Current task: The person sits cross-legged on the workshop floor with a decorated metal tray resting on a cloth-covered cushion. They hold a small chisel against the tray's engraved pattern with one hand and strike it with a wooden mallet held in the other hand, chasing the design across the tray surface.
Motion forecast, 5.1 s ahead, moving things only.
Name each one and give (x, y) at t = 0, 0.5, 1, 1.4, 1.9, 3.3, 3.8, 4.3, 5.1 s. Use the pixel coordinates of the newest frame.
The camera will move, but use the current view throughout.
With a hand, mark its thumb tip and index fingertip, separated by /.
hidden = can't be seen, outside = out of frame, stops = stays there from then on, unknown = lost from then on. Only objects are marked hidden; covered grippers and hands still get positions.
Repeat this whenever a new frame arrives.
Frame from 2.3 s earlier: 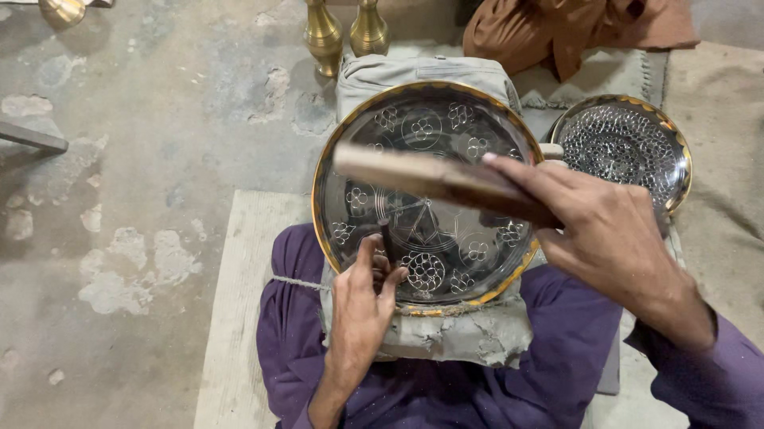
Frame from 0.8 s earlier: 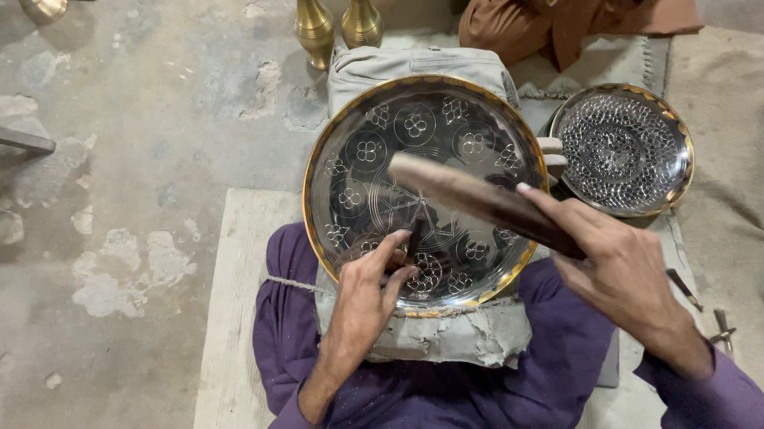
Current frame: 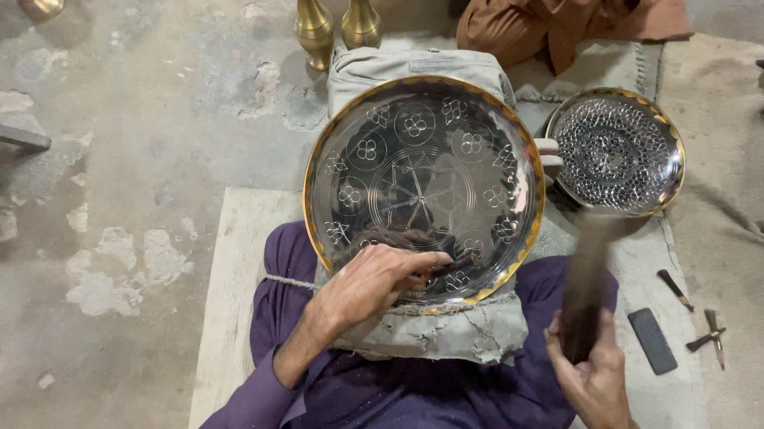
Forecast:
long wooden mallet stick: (583, 304) (570, 309) (549, 242) (530, 196) (520, 185) (488, 198) (513, 197) (487, 194) (505, 204)
small dark chisel: (444, 268) (417, 239) (411, 237) (412, 238) (410, 244) (388, 252) stops
left hand: (417, 286)/(448, 253) (413, 269)/(415, 225) (409, 270)/(404, 227) (409, 272)/(406, 229) (403, 273)/(402, 229) (403, 279)/(380, 241) stops
right hand: (549, 335)/(568, 298) (562, 345)/(582, 298) (575, 280)/(553, 215) (560, 245)/(528, 177) (557, 242)/(526, 175) (520, 224)/(477, 164) (539, 225)/(504, 167) (530, 231)/(489, 165) (522, 212)/(475, 162)

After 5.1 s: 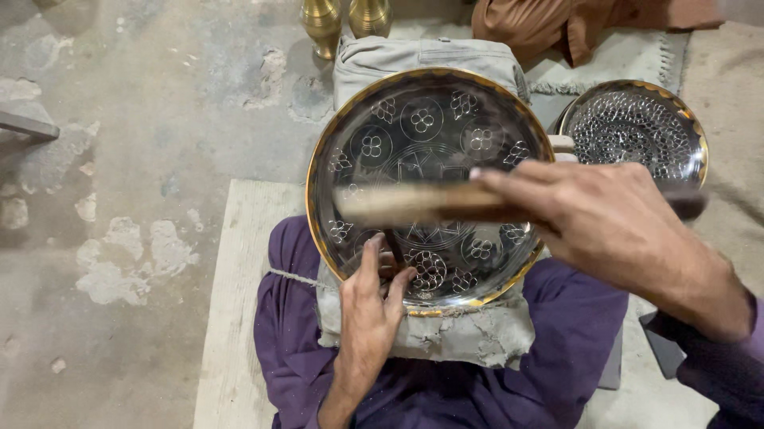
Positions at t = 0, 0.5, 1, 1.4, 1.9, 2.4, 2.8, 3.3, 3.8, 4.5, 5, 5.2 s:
long wooden mallet stick: (516, 203) (504, 200) (529, 184) (553, 235) (549, 281) (556, 338) (565, 317) (584, 282) (573, 207) (521, 205) (549, 219) (548, 231)
small dark chisel: (394, 247) (404, 246) (413, 245) (424, 249) (449, 258) (449, 274) (446, 259) (441, 256) (417, 243) (387, 249) (410, 243) (410, 247)
left hand: (407, 272)/(387, 234) (415, 274)/(397, 233) (417, 275)/(406, 235) (419, 274)/(419, 232) (431, 282)/(448, 244) (429, 285)/(462, 250) (425, 282)/(447, 244) (420, 281)/(440, 239) (410, 273)/(412, 231) (401, 273)/(380, 234) (413, 275)/(403, 230) (413, 276)/(409, 232)
right hand: (532, 211)/(485, 158) (543, 234)/(512, 168) (566, 240)/(546, 167) (567, 265)/(536, 205) (567, 329)/(567, 261) (556, 378)/(574, 326) (559, 356)/(580, 307) (558, 328)/(577, 265) (563, 266)/(576, 194) (529, 230)/(487, 176) (572, 244)/(536, 184) (566, 260)/(538, 189)

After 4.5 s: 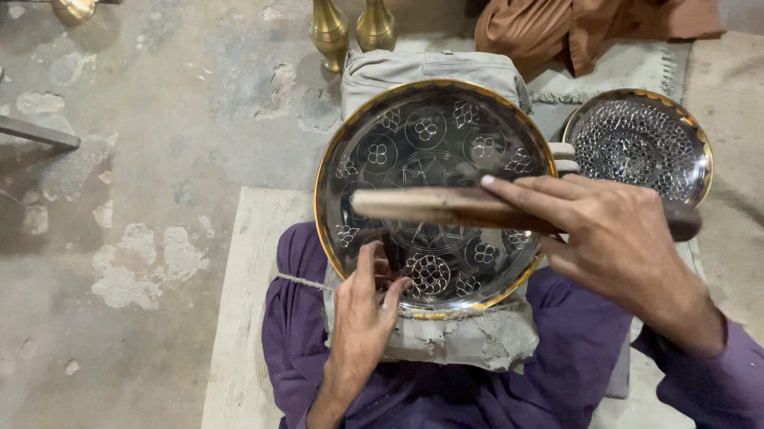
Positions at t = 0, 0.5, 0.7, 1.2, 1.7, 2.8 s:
long wooden mallet stick: (523, 211) (551, 225) (551, 237) (554, 274) (563, 335) (565, 204)
small dark chisel: (392, 255) (415, 249) (415, 253) (439, 258) (459, 278) (424, 250)
left hand: (406, 278)/(385, 239) (418, 280)/(408, 236) (418, 281)/(413, 237) (428, 283)/(434, 243) (431, 297)/(461, 264) (422, 280)/(416, 239)
right hand: (532, 235)/(489, 183) (575, 250)/(537, 191) (570, 266)/(540, 195) (573, 317)/(561, 248) (559, 366)/(583, 305) (577, 252)/(562, 181)

